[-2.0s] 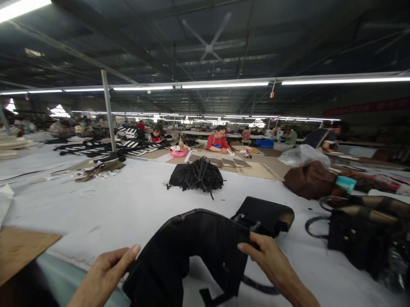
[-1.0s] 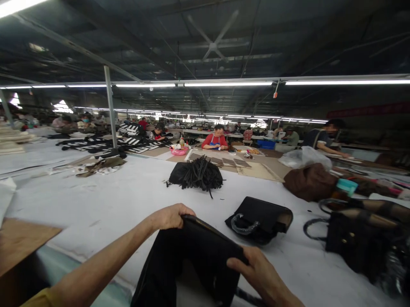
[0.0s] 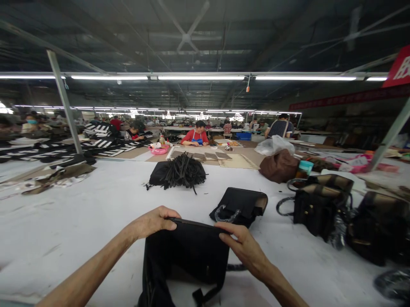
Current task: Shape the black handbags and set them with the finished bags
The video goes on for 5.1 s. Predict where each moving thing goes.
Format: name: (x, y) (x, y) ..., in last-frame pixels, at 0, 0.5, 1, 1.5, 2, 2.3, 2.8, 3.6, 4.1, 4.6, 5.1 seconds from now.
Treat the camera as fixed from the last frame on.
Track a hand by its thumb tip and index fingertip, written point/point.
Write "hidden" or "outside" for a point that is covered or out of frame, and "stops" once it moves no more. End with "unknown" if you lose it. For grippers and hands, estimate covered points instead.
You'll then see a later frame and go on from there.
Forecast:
black handbag: (186, 262) (185, 262) (183, 260) (177, 261) stops
left hand: (177, 228)/(182, 228) (176, 227)/(181, 227) (176, 225)/(181, 226) (167, 231)/(170, 224) (167, 228)/(178, 224) (169, 228)/(182, 222) (170, 229)/(176, 227) (174, 221)/(172, 222) (173, 220)/(173, 220) (177, 222)/(181, 221) (174, 225)/(181, 223)
right hand: (223, 234)/(215, 226) (207, 231)/(208, 228) (199, 230)/(202, 226) (199, 226)/(203, 230) (200, 226)/(203, 228) (200, 225)/(202, 228) (200, 226)/(202, 229) (198, 230)/(202, 232) (198, 223)/(202, 232) (198, 221)/(202, 232) (187, 220)/(188, 227)

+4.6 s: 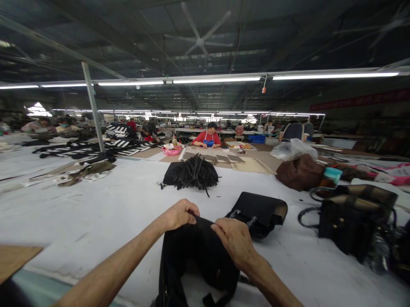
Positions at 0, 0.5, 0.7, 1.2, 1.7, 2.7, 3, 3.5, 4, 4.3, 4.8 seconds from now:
black handbag: (198, 261) (196, 261) (196, 261) (198, 261) (204, 263) (208, 264) (207, 263) (205, 264) (211, 265) (210, 267) (210, 269)
left hand: (195, 222)/(199, 222) (193, 225)/(199, 225) (194, 227)/(200, 227) (197, 222)/(200, 225) (202, 223)/(204, 226) (194, 232)/(194, 229) (194, 231)/(193, 235) (198, 231)/(193, 236) (203, 228)/(205, 233) (201, 225)/(204, 233) (188, 246)/(191, 230)
right hand: (216, 224)/(220, 235) (205, 222)/(205, 229) (205, 223)/(206, 231) (223, 227)/(226, 237) (242, 237)/(247, 253) (214, 222)/(211, 218) (216, 222)/(218, 228) (206, 221)/(212, 227) (222, 226)/(228, 234) (220, 227)/(224, 232) (211, 225)/(215, 232)

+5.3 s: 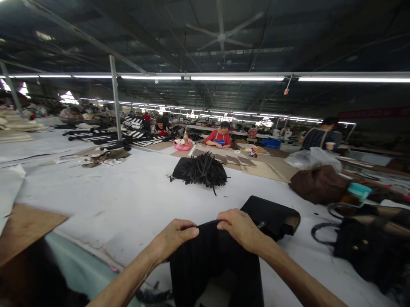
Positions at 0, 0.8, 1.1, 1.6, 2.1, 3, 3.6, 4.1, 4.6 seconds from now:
black handbag: (216, 265) (213, 266) (208, 269) (207, 269) (209, 274) (228, 292) (221, 255) (222, 249) (200, 256)
left hand: (199, 230)/(199, 239) (197, 234)/(195, 241) (196, 227)/(187, 242) (187, 238)/(186, 243) (188, 239)/(190, 248) (212, 253)/(213, 253) (164, 221)/(163, 218) (192, 248)/(196, 227) (174, 226)/(183, 219)
right hand: (221, 225)/(225, 233) (213, 223)/(220, 230) (201, 229)/(207, 237) (200, 227)/(208, 237) (200, 232)/(206, 242) (211, 257)/(214, 249) (248, 217)/(242, 215) (244, 244)/(234, 238) unknown

